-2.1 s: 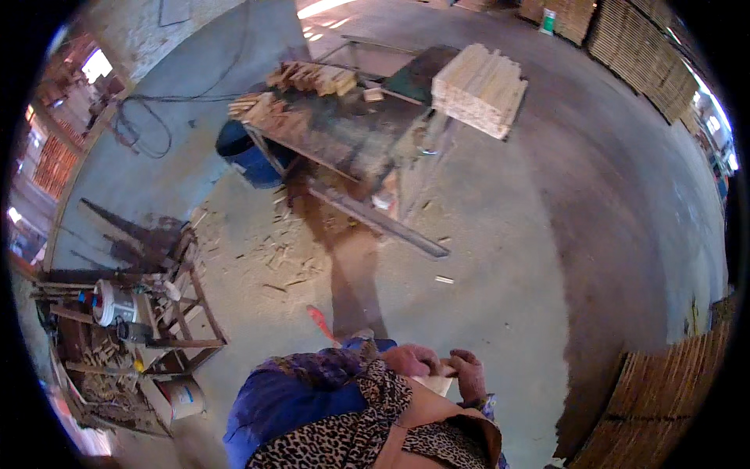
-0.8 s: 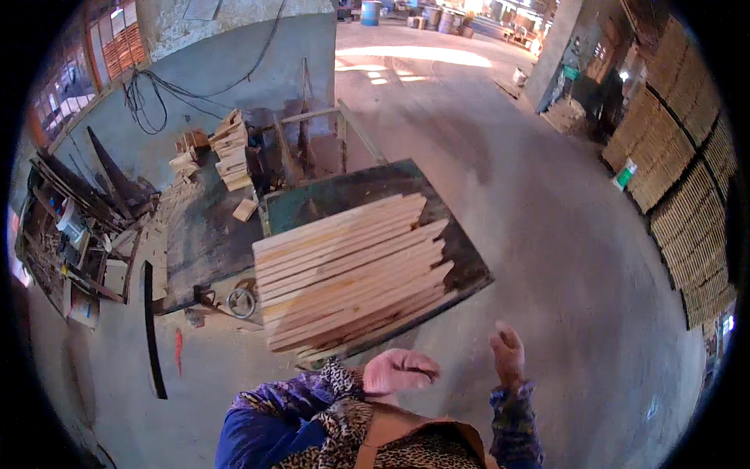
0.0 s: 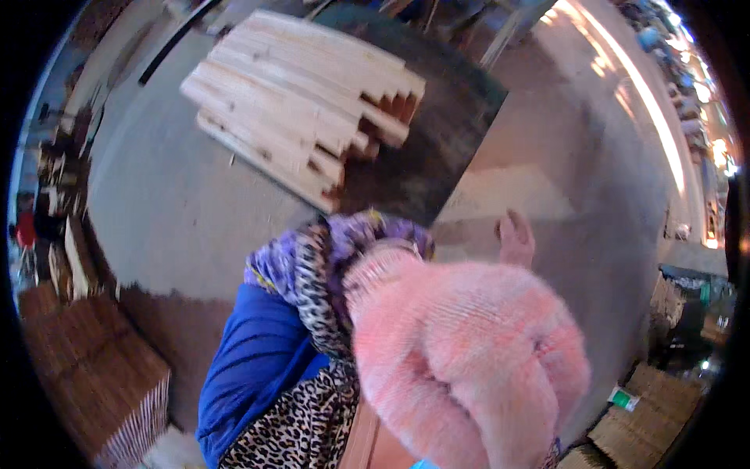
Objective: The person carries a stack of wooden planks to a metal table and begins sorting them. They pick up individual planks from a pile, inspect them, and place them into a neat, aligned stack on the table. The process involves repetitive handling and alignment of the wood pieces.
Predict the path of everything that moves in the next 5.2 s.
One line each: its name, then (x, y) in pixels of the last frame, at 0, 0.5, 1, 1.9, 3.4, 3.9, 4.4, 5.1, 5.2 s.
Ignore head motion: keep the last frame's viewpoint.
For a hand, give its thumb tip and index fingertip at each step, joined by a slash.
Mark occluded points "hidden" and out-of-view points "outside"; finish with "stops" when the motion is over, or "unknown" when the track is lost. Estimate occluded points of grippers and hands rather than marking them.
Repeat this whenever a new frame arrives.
stack of pale wooden planks: (302, 103) (302, 103) (294, 89) (304, 99) (209, 116) (171, 178) (183, 109) (158, 87) (155, 91)
left hand: (421, 468)/(474, 452) (235, 144)/(222, 145) (244, 129)/(228, 123) (239, 121)/(241, 115) (187, 169)/(190, 176) (192, 173)/(192, 189) (230, 52)/(218, 74) (171, 57)/(168, 72) (166, 63)/(164, 76)
right hand: (501, 224)/(503, 213) (461, 48)/(457, 40) (314, 27)/(300, 39) (333, 30)/(307, 40) unknown

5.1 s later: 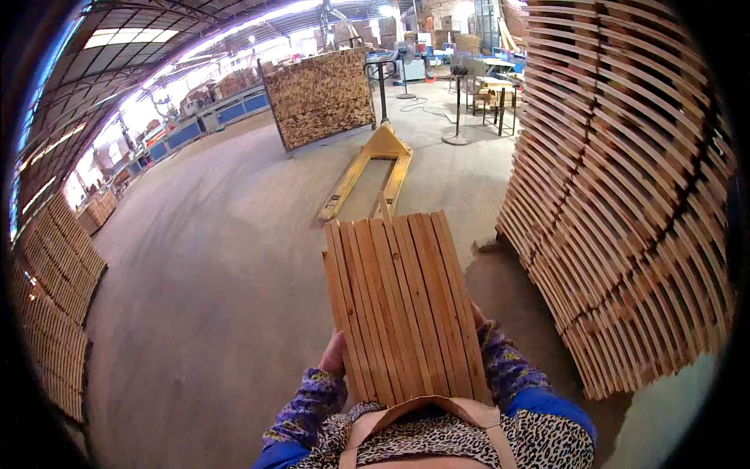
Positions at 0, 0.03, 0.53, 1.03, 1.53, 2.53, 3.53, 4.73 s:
stack of pale wooden planks: (403, 307) (408, 301) (450, 218) (453, 157) (472, 133) (514, 110) (531, 101) (531, 112)
left hand: (340, 318)/(353, 313) (354, 313)/(366, 310) (414, 234)/(420, 235) (429, 169)/(434, 175) (452, 142)/(457, 148) (502, 116)/(505, 120) (525, 106)/(527, 108) (527, 113)/(527, 114)

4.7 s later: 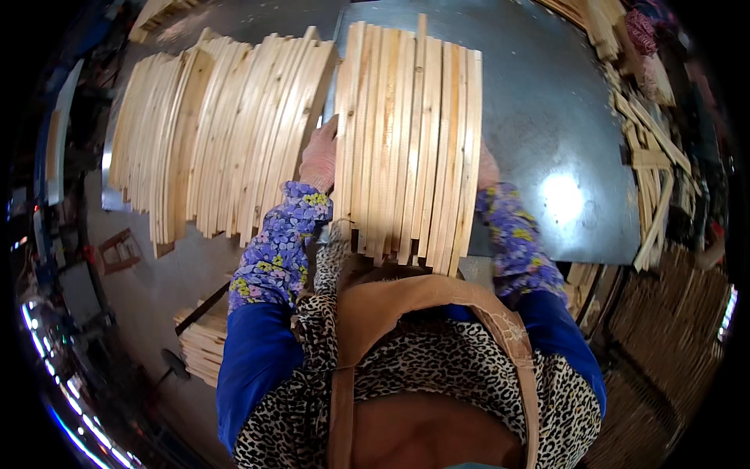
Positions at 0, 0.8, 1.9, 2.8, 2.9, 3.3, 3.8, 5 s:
layer of pale wooden planks: hidden (399, 148) (224, 174) (247, 152) (249, 148) (213, 161) stops
tan wooden plank: hidden hidden hidden hidden (335, 123) (308, 77) (227, 107) (239, 134)
left hand: (350, 138)/(341, 124) (376, 146)/(353, 115) (233, 132)/(243, 108) (320, 196)/(303, 157) (324, 188)/(302, 154) (310, 160)/(295, 139) (215, 151)/(206, 148) (256, 142)/(241, 131)
right hand: (453, 147)/(456, 126) (452, 142)/(451, 134) (314, 186)/(321, 153) (327, 104)/(351, 82) (335, 69)/(362, 48) (291, 72)/(312, 40) (225, 88)/(219, 61) (233, 97)/(252, 65)

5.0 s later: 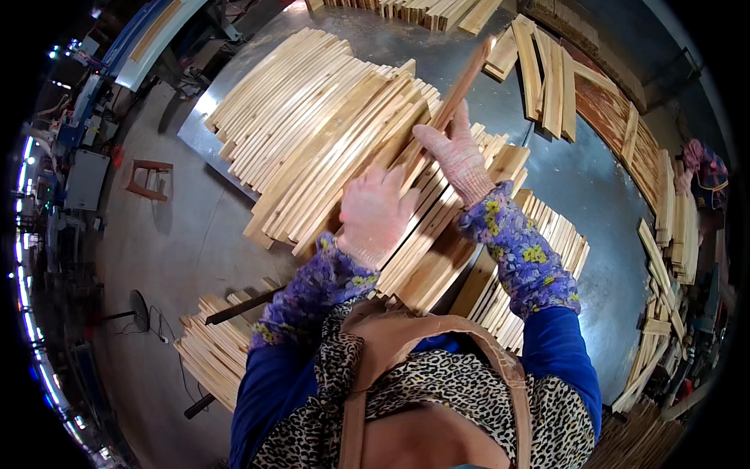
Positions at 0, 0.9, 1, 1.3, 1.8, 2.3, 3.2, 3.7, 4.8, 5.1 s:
layer of pale wooden planks: (439, 229) (439, 229) (450, 215) (444, 211) (433, 203) (429, 198) stops
reddish-edged wooden plank: (443, 120) (397, 179) (397, 179) hidden hidden hidden hidden hidden hidden hidden
knotty wooden plank: hidden hidden hidden hidden hidden hidden hidden hidden (517, 280) (488, 211)
left hand: (414, 195)/(400, 168) (348, 189)/(332, 176) (359, 194)/(343, 170) (396, 229)/(380, 192) (395, 217)/(377, 183) (396, 220)/(391, 189) (488, 276)/(478, 255) (511, 200)/(504, 192) (497, 269)/(502, 243) (473, 249)/(449, 221)
right hand: (418, 121)/(443, 98) (510, 233)/(524, 221) (475, 241)/(490, 231) (437, 228)/(460, 216) (450, 231)/(459, 224) (534, 276)/(546, 270) (564, 265)/(573, 257) (533, 213)/(536, 203) (531, 282)/(521, 257) (557, 221)/(560, 212)

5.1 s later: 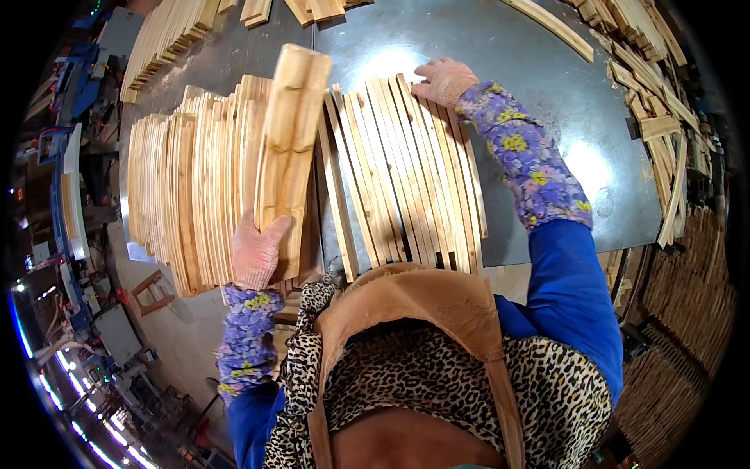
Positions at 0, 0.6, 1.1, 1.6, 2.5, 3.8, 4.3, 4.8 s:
knotty wooden plank: (289, 158) (274, 188) (273, 184) (264, 177) (340, 194) hidden hidden hidden
smooth wooden plank: hidden (434, 157) (427, 161) (437, 127) (294, 189) hidden hidden hidden
bundle of long wooden planks: (193, 188) (193, 188) (193, 188) (193, 188) (193, 188) (361, 157) (320, 176) (309, 159)
left hand: (288, 218)/(257, 205) (272, 229)/(246, 222) (276, 233)/(254, 221) (262, 228)/(243, 228) (295, 223)/(257, 204) (341, 176)/(313, 164) (294, 197)/(266, 192) (275, 199)/(258, 186)
right hand: (416, 85)/(422, 70) (416, 86)/(414, 72) (405, 89)/(397, 70) (420, 67)/(410, 80) (279, 201)/(293, 175) (392, 161)/(417, 139) (334, 175)/(355, 143) (323, 159)/(325, 160)

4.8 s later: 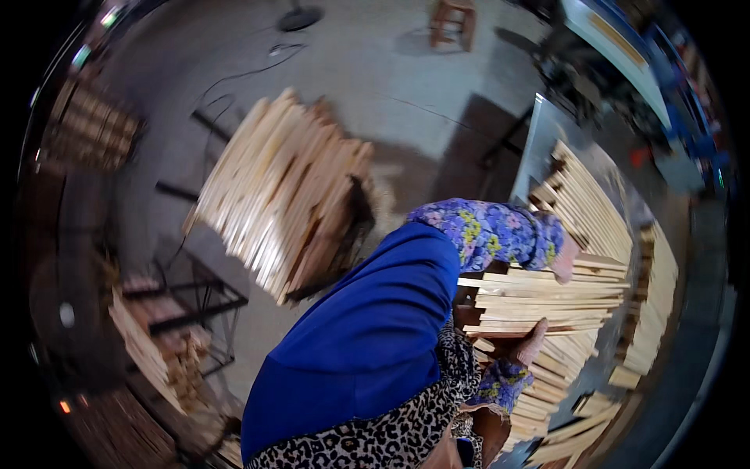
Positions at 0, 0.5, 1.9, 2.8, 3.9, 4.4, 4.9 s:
stack of pale wooden planks: (533, 416) (533, 416) (533, 416) outside (443, 467) (448, 468) (456, 456)
bundle of long wooden planks: (541, 299) (384, 202) (314, 257) stops
brown-streaked wooden plank: hidden hidden hidden hidden (466, 451) (469, 451) (488, 463)
left hand: (556, 275)/(565, 257) (338, 197)/(355, 151) (405, 443)/(436, 426) outside (417, 465)/(452, 454) (424, 462)/(445, 455) (472, 468)/(467, 461)
right hand: (546, 321)/(533, 311) (399, 247)/(406, 228) outside outside outside outside outside/(437, 464)

